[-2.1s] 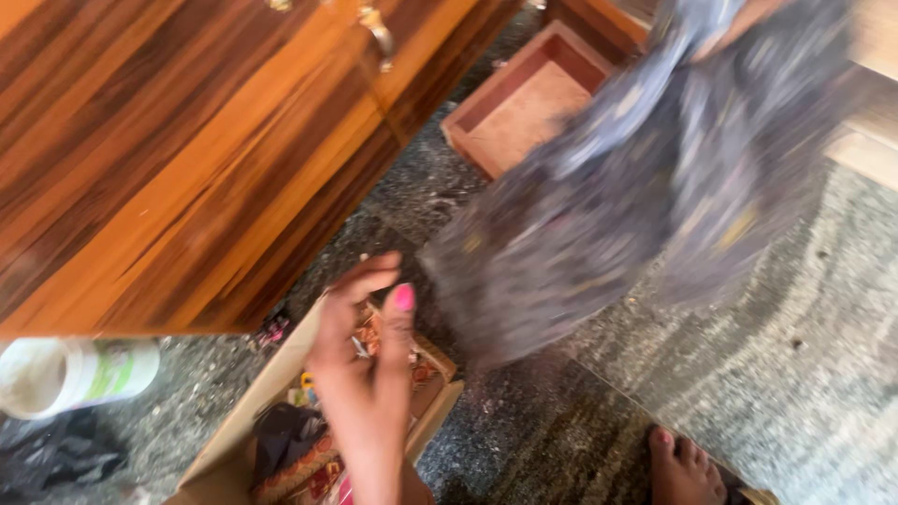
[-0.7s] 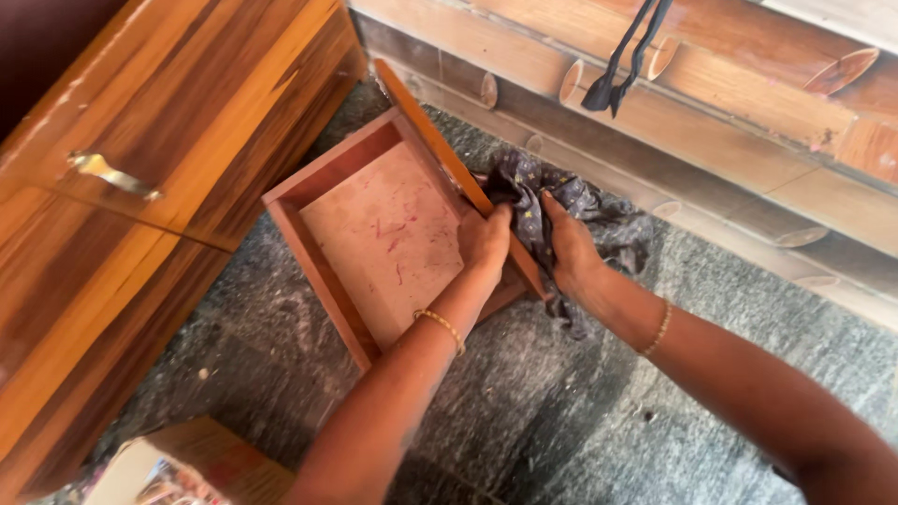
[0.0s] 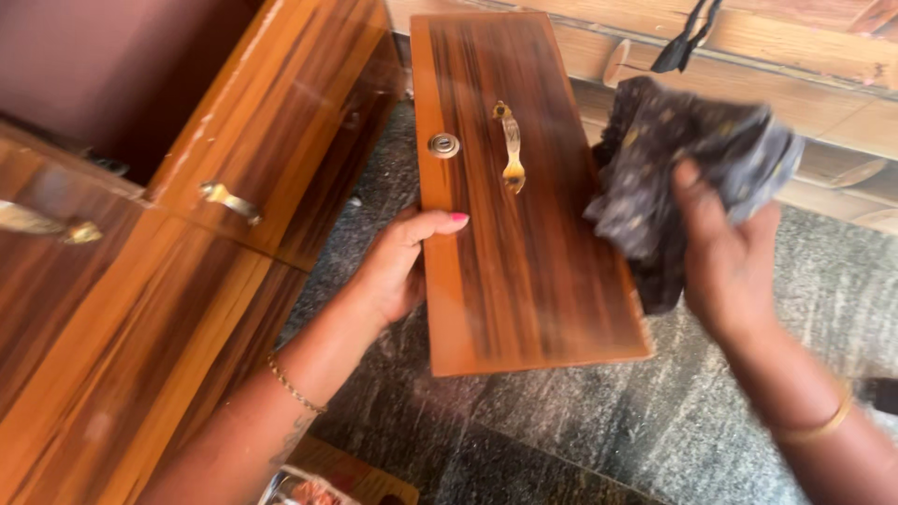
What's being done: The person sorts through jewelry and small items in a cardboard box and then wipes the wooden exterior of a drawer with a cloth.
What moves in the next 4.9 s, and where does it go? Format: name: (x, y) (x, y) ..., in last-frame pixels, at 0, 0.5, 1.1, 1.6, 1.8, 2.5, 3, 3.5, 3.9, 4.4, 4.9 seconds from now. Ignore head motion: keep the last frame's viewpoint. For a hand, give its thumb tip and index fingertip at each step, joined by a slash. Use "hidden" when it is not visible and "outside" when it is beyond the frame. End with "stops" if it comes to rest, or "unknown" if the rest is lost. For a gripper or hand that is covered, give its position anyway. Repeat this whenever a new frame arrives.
wooden drawer with brass handle and lock: (522, 196) (489, 189) (482, 190) (459, 186) (460, 183) (468, 172) (503, 191) (480, 187) (495, 235) (531, 240) (535, 254)
grey patterned cloth: (681, 168) (620, 199) (518, 271) (502, 206) (487, 283) (494, 279) (549, 166) (522, 287) (583, 204) (619, 228) (640, 187)
left hand: (456, 215)/(476, 208) (440, 207)/(440, 195) (401, 156)/(422, 156) (371, 164)/(411, 170) (381, 165)/(418, 177) (403, 137)/(423, 147) (466, 153)/(446, 172) (452, 159)/(414, 160) (488, 188)/(471, 162) (469, 190)/(451, 202) (478, 207)/(460, 211)
right hand: (687, 175)/(671, 159) (627, 217)/(664, 153) (477, 375)/(466, 317) (398, 238)/(379, 187) (425, 396)/(376, 345) (437, 381)/(394, 335) (532, 143)/(537, 102) (493, 330)/(483, 278) (570, 217)/(582, 161) (623, 235)/(611, 224) (634, 121)/(651, 94)

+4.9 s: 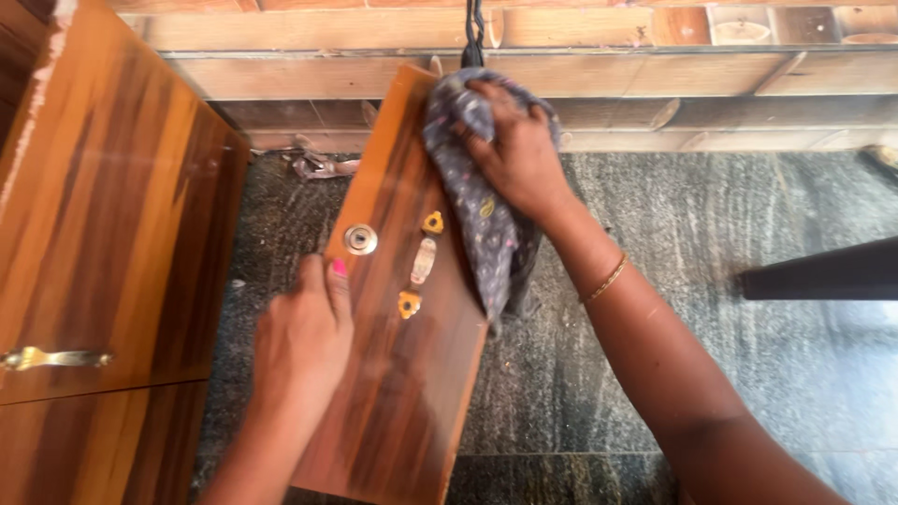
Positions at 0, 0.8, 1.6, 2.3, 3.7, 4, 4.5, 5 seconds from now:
wooden drawer with brass handle and lock: (414, 288) (415, 285) (419, 292) (404, 284) (393, 283) stops
grey patterned cloth: (488, 182) (463, 182) (473, 204) (454, 265) (443, 297) (434, 282) (429, 303) (435, 309)
left hand: (337, 266)/(326, 273) (338, 268)/(320, 277) (343, 269)/(337, 280) (320, 260)/(305, 272) (303, 260)/(294, 276) stops
right hand: (454, 125)/(461, 94) (383, 88)/(400, 45) (454, 135)/(461, 78) (451, 242)/(428, 206) (433, 280)/(418, 248) (407, 303)/(391, 271) (403, 283)/(404, 264) (415, 263)/(415, 232)

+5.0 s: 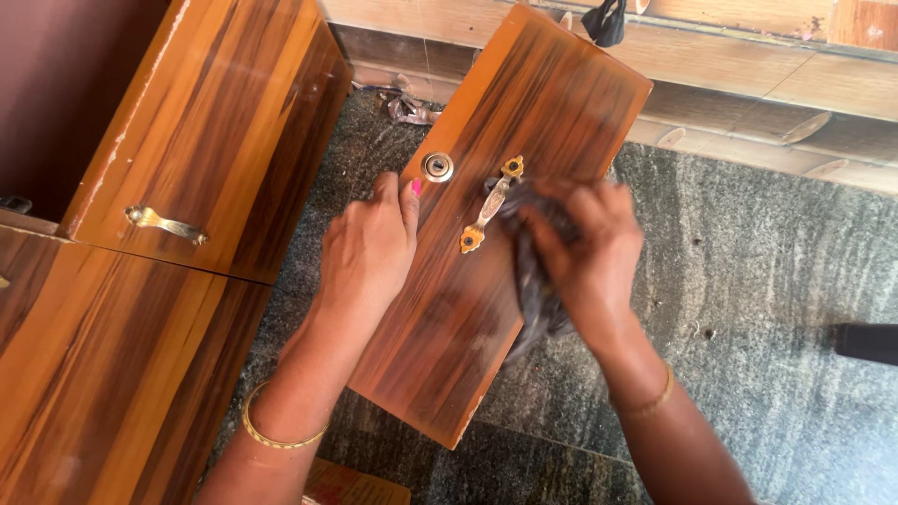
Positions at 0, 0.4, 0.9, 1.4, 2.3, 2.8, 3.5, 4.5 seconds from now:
grey patterned cloth: (537, 260) (536, 273) (567, 269) (570, 277) (543, 263) (545, 281) (532, 278) (540, 279)
right hand: (528, 208)/(540, 176) (527, 219)/(533, 190) (551, 223)/(542, 194) (550, 229)/(542, 205) (530, 208)/(532, 175) (536, 220)/(539, 189) (511, 224)/(531, 195) (518, 227)/(525, 202)

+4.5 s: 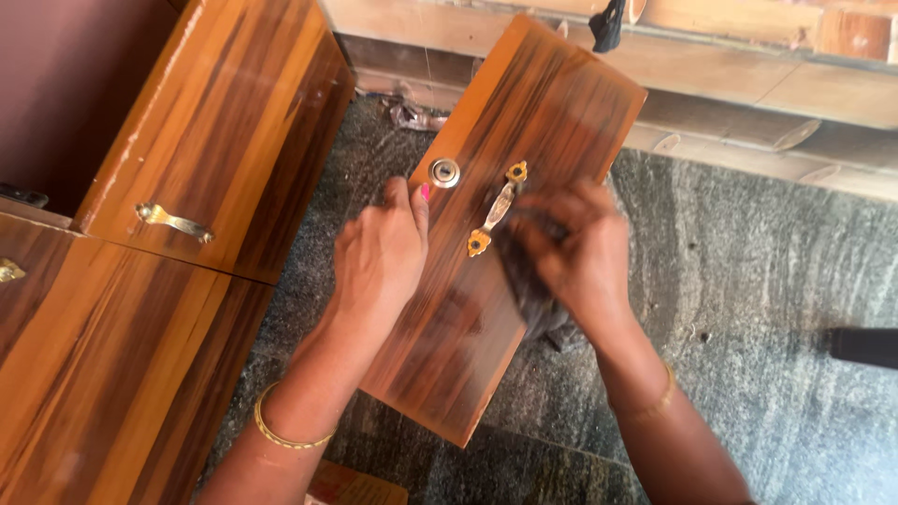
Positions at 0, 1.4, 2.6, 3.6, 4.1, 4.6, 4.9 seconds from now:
wooden drawer with brass handle and lock: (494, 231) (495, 235) (494, 240) (497, 239) (496, 235) (479, 206) (477, 213)
grey patterned cloth: (536, 281) (524, 271) (526, 264) (544, 272) (494, 354) (463, 307) (452, 352)
left hand: (421, 190)/(400, 199) (423, 191)/(401, 198) (424, 190)/(404, 202) (422, 193)/(404, 203) (419, 193)/(402, 206) (383, 171)/(402, 185) (361, 157)/(383, 173)
right hand: (515, 230)/(521, 206) (514, 238)/(522, 217) (521, 235)/(526, 214) (526, 222)/(528, 203) (486, 348)/(487, 345) (446, 249)/(458, 217) (409, 345)/(384, 328)

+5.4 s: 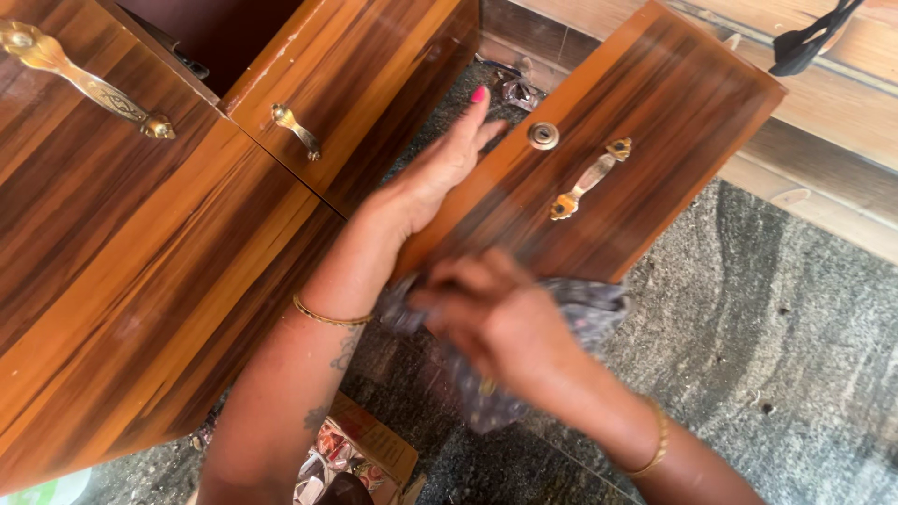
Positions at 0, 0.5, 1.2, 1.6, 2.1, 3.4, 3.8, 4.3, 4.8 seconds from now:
wooden drawer with brass handle and lock: (582, 196) (576, 206) (574, 225) (583, 218) (541, 216) (569, 213) (559, 200) (557, 200) (564, 193)
grey patterned cloth: (505, 337) (510, 327) (610, 269) (715, 185) (638, 156) (743, 182) (760, 171) (757, 189) (723, 193)
left hand: (477, 95)/(481, 102) (514, 145)/(486, 164) (537, 143)/(510, 155) (536, 138)/(511, 146) (486, 148)/(475, 164) (579, 96)/(558, 138) (589, 93)/(559, 98) (618, 94)/(612, 64) (633, 86)/(621, 59)
right hand: (449, 319)/(432, 302) (493, 300)/(474, 271) (668, 210)/(685, 181) (721, 96)/(735, 80) (587, 102)/(580, 88) (797, 39)/(813, 10) (650, 142)/(654, 112) (685, 150)/(696, 121) (777, 96)/(782, 81)

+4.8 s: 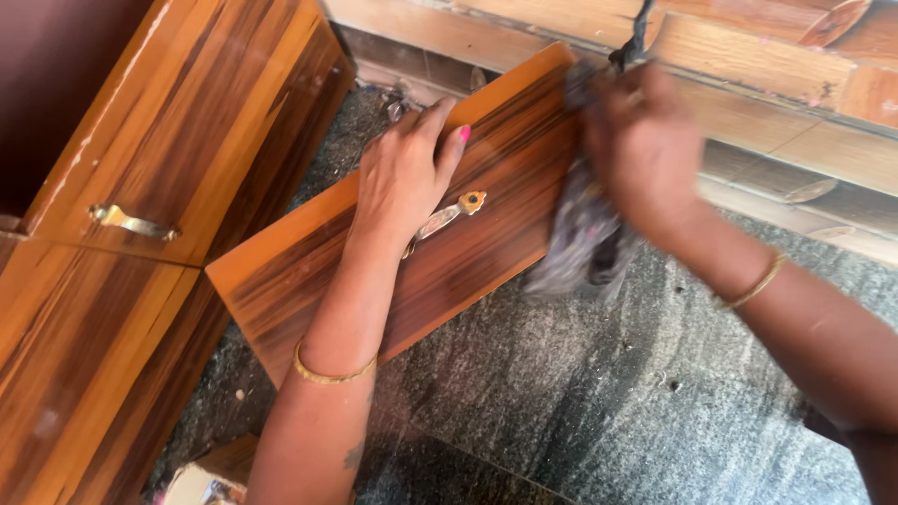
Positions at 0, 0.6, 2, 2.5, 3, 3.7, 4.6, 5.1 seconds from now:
grey patterned cloth: (589, 203) (552, 210) (543, 215) (543, 215) (543, 215) (564, 218) (508, 246) (488, 257)
left hand: (460, 128)/(447, 100) (455, 117)/(452, 93) (467, 136)/(415, 136) (475, 139)/(425, 122) (474, 135)/(419, 130) (464, 120)/(431, 130) (437, 121)/(433, 122) (434, 119)/(428, 126)
right hand: (598, 116)/(598, 101) (549, 95)/(550, 62) (504, 379)/(513, 384) outside outside (463, 188)/(496, 128) (510, 144)/(510, 113) (512, 173)/(496, 139)

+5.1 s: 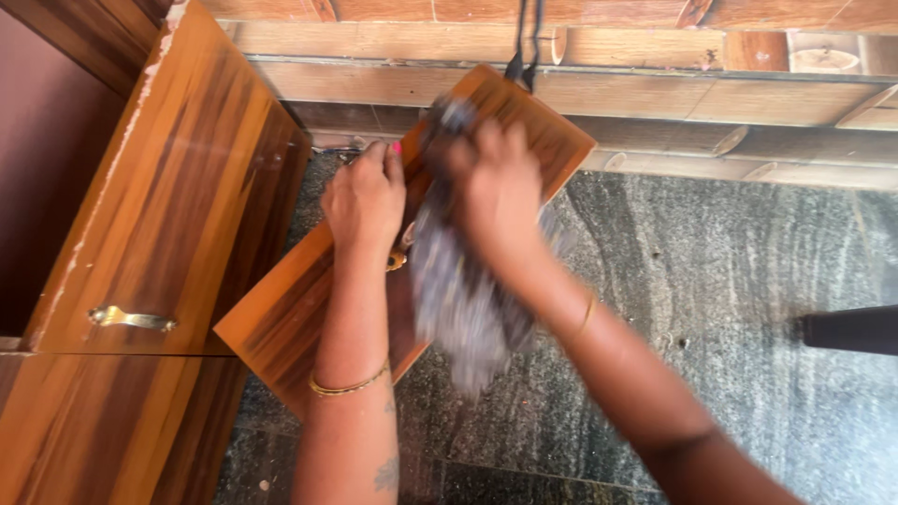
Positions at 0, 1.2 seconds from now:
grey patterned cloth: (470, 260) (511, 269)
right hand: (470, 174)/(448, 149) (534, 232)/(533, 243)

